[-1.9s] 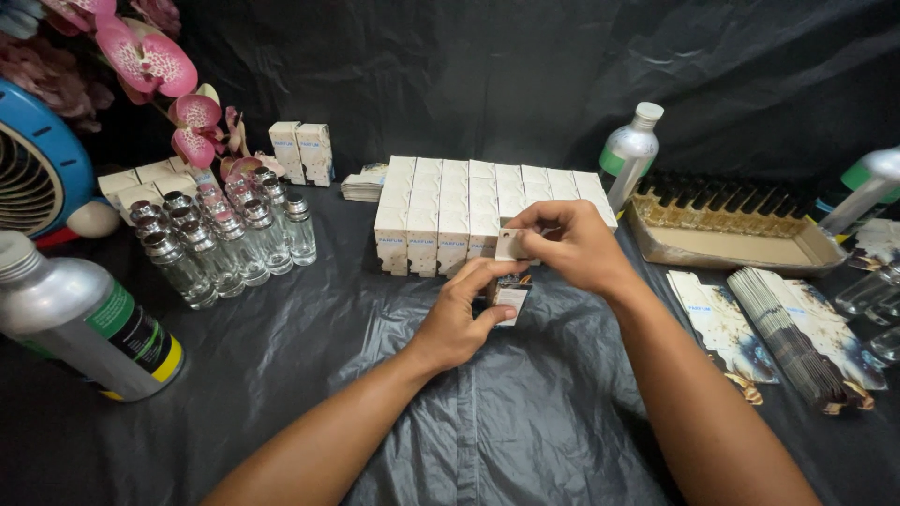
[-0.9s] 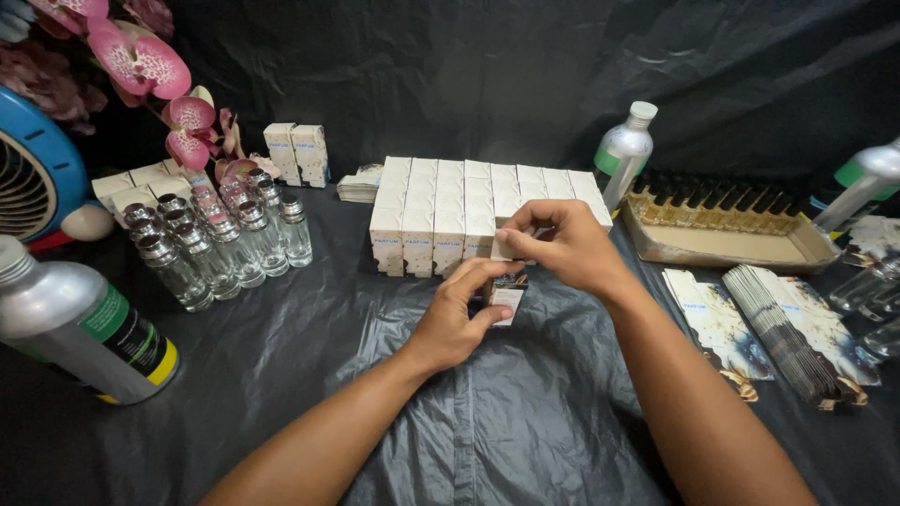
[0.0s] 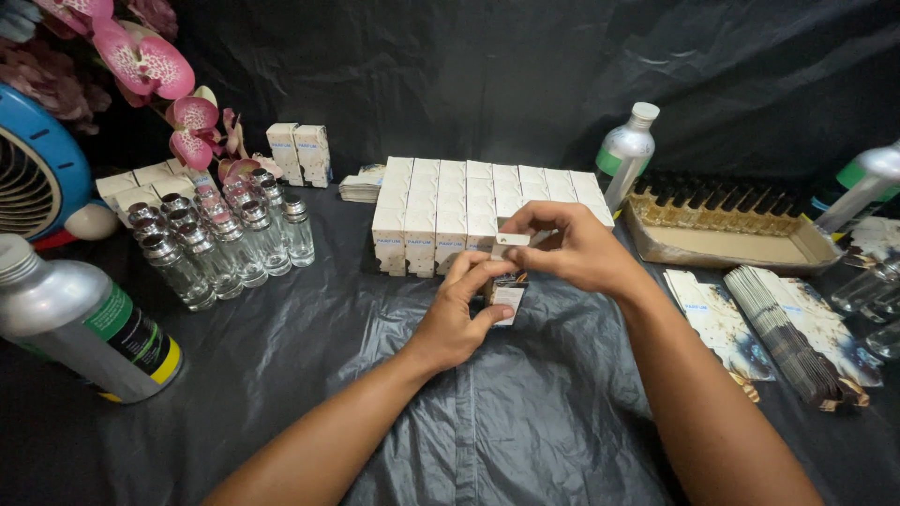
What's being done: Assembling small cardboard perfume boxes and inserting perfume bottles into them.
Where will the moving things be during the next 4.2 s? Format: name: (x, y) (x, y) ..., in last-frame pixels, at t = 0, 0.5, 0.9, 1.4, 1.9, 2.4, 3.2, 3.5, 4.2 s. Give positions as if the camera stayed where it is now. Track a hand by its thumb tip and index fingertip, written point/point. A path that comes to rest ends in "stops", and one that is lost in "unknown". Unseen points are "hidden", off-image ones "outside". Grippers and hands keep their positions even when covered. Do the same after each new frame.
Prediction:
small printed perfume box: (506, 292) (505, 292) (505, 293) (517, 287) (524, 293) (518, 246) (507, 254) stops
left hand: (512, 308)/(514, 268) (513, 306)/(487, 265) (512, 307)/(486, 265) (518, 312)/(487, 263) (518, 317)/(511, 264) (475, 265)/(488, 243) (502, 248)/(501, 225) (501, 247)/(501, 228) (510, 237)/(509, 224)
right hand: (509, 257)/(502, 235) (509, 275)/(510, 266) (506, 284)/(510, 272) (533, 300)/(509, 270) (541, 306)/(526, 268) (529, 256)/(529, 229) (520, 259)/(516, 230) (520, 260)/(521, 233) (532, 242)/(530, 218)

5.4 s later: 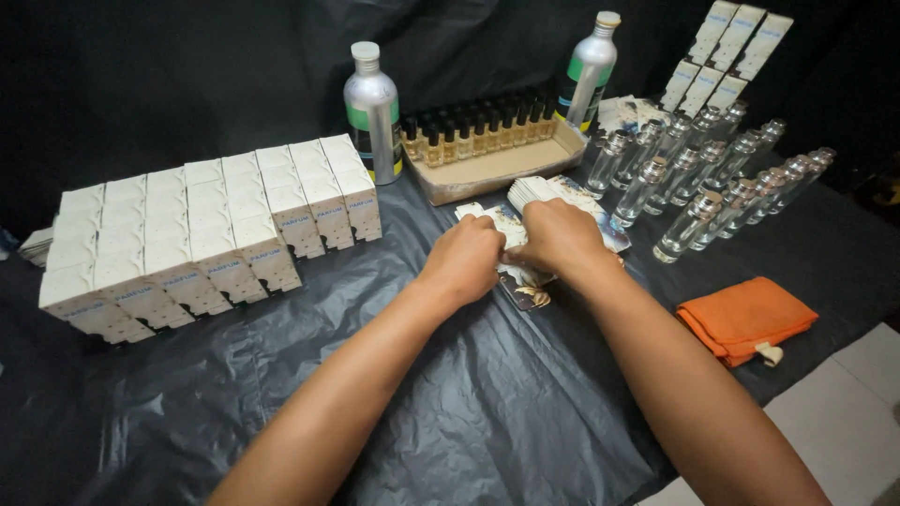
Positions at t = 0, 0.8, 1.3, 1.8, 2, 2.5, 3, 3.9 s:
printed perfume carton with flaps: (509, 250) (489, 201) (306, 222) (142, 271) (120, 277) (85, 286) (94, 282) (122, 285)
left hand: (490, 266)/(496, 263) (529, 208)/(482, 192) (380, 235)/(354, 193) (242, 216)/(233, 219) (223, 221)/(219, 222) (196, 226)/(199, 221) (187, 223)/(190, 216) (221, 229)/(220, 216)
right hand: (509, 256)/(533, 238) (500, 189)/(506, 156) (363, 197)/(362, 166) (251, 217)/(264, 181) (244, 225)/(264, 214) (245, 252)/(257, 240) (261, 289)/(263, 267) (253, 224)/(255, 197)

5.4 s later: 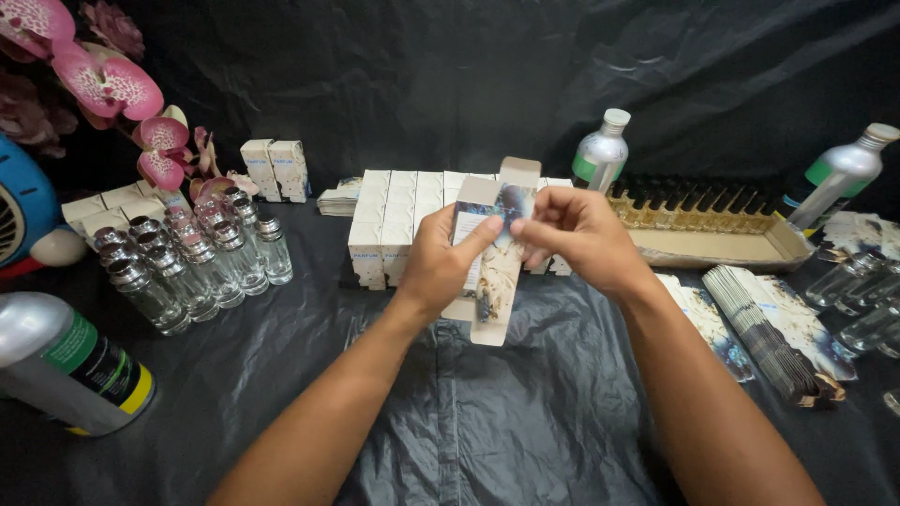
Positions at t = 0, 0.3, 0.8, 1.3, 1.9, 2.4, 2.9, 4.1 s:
printed perfume carton with flaps: (491, 250) (480, 240) (481, 242) (489, 251) (489, 251) (473, 239) (488, 243) (487, 276)
left hand: (506, 211)/(504, 225) (487, 204)/(488, 222) (483, 208)/(486, 227) (497, 213)/(492, 237) (496, 216)/(492, 240) (480, 204)/(479, 223) (502, 243)/(485, 208) (508, 293)/(488, 230)
right hand: (513, 230)/(523, 226) (497, 281)/(507, 270) (502, 245)/(509, 243) (509, 221)/(514, 222) (508, 222)/(513, 231) (496, 265)/(497, 254) (508, 238)/(503, 234) (484, 199)/(484, 201)

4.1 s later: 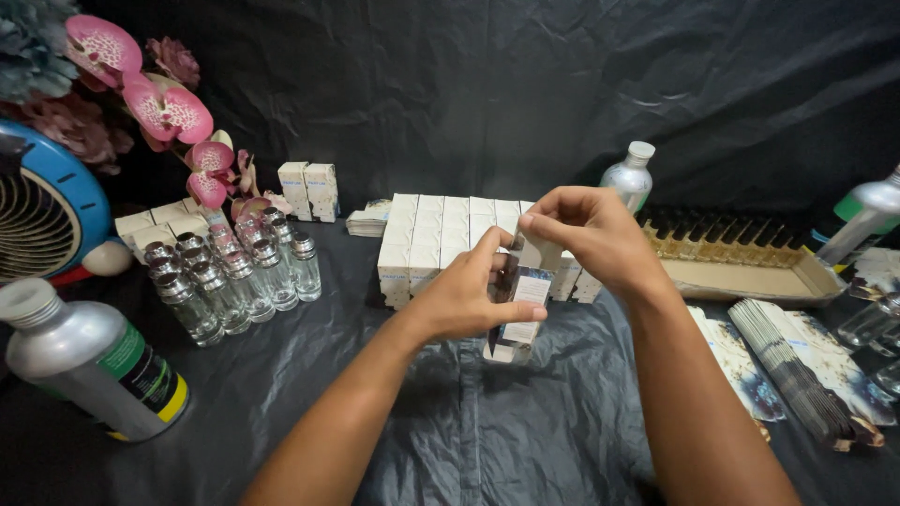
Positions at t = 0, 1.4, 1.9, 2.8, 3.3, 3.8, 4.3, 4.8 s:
right hand: (520, 223)/(518, 225) (537, 230)/(525, 225) (538, 231)/(524, 224) (524, 238)/(522, 232) (524, 234)/(522, 231) (524, 232)/(523, 231) (533, 240)/(524, 227) (542, 205)/(535, 195)

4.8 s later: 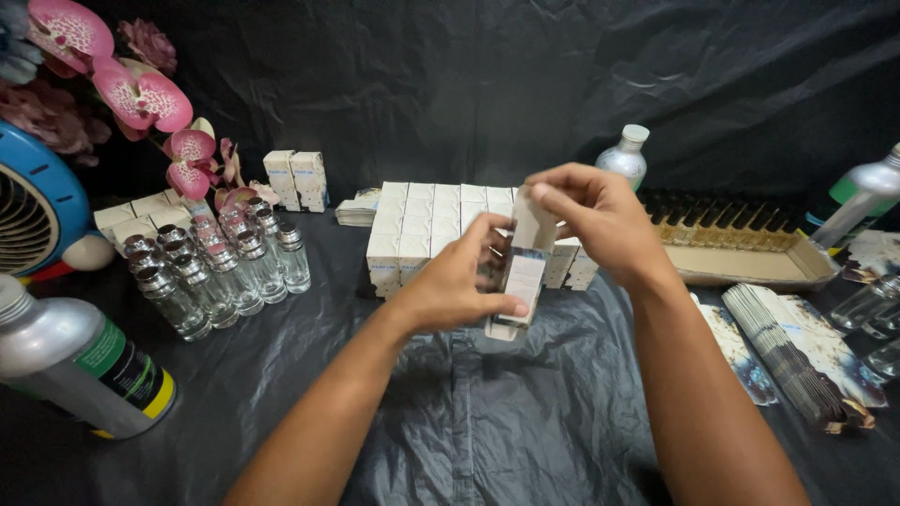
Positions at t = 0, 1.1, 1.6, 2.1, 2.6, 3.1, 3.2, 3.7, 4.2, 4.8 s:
printed perfume carton with flaps: (520, 274) (515, 275) (511, 276) (503, 263) (518, 241) (527, 244) (536, 250) (613, 275) (640, 277) (641, 285)
left hand: (528, 316)/(518, 234) (527, 291)/(524, 229) (520, 287)/(497, 216) (505, 251)/(475, 210) (496, 276)/(496, 238) (534, 285)/(522, 241) (543, 297)/(527, 255) (618, 313)/(599, 277) (644, 308)/(628, 271) (649, 316)/(633, 278)
right hand: (532, 191)/(526, 181) (532, 195)/(526, 192) (527, 224)/(525, 215) (517, 271)/(509, 208) (530, 237)/(552, 144) (535, 261)/(540, 168) (549, 253)/(550, 170) (661, 208)/(661, 204) (678, 220)/(658, 200) (669, 210)/(665, 204)

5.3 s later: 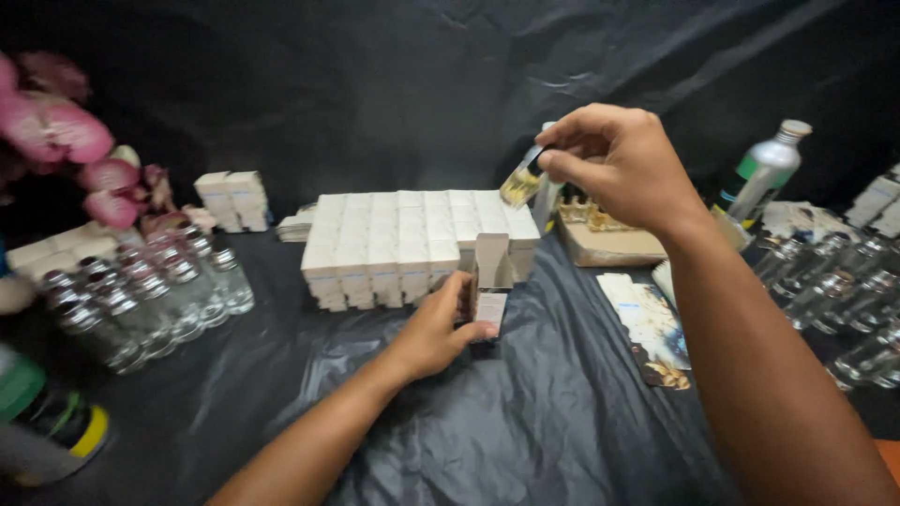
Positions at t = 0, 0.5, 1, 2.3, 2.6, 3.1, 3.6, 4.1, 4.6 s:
printed perfume carton with flaps: (488, 295) (438, 302) (434, 314) (432, 309) (432, 313) stops
small amber perfume bottle with black cap: (525, 179) (433, 272) hidden hidden hidden hidden hidden hidden hidden
left hand: (496, 329)/(478, 292) (449, 328)/(430, 293) (442, 335)/(424, 301) (439, 326)/(435, 281) (440, 325)/(445, 285) (443, 334)/(443, 286) stops
right hand: (551, 161)/(544, 140) (435, 257)/(427, 248) (427, 294)/(434, 289) (436, 289)/(437, 260) (433, 235)/(426, 248) (422, 259)/(423, 257) (437, 259)/(428, 254) stops

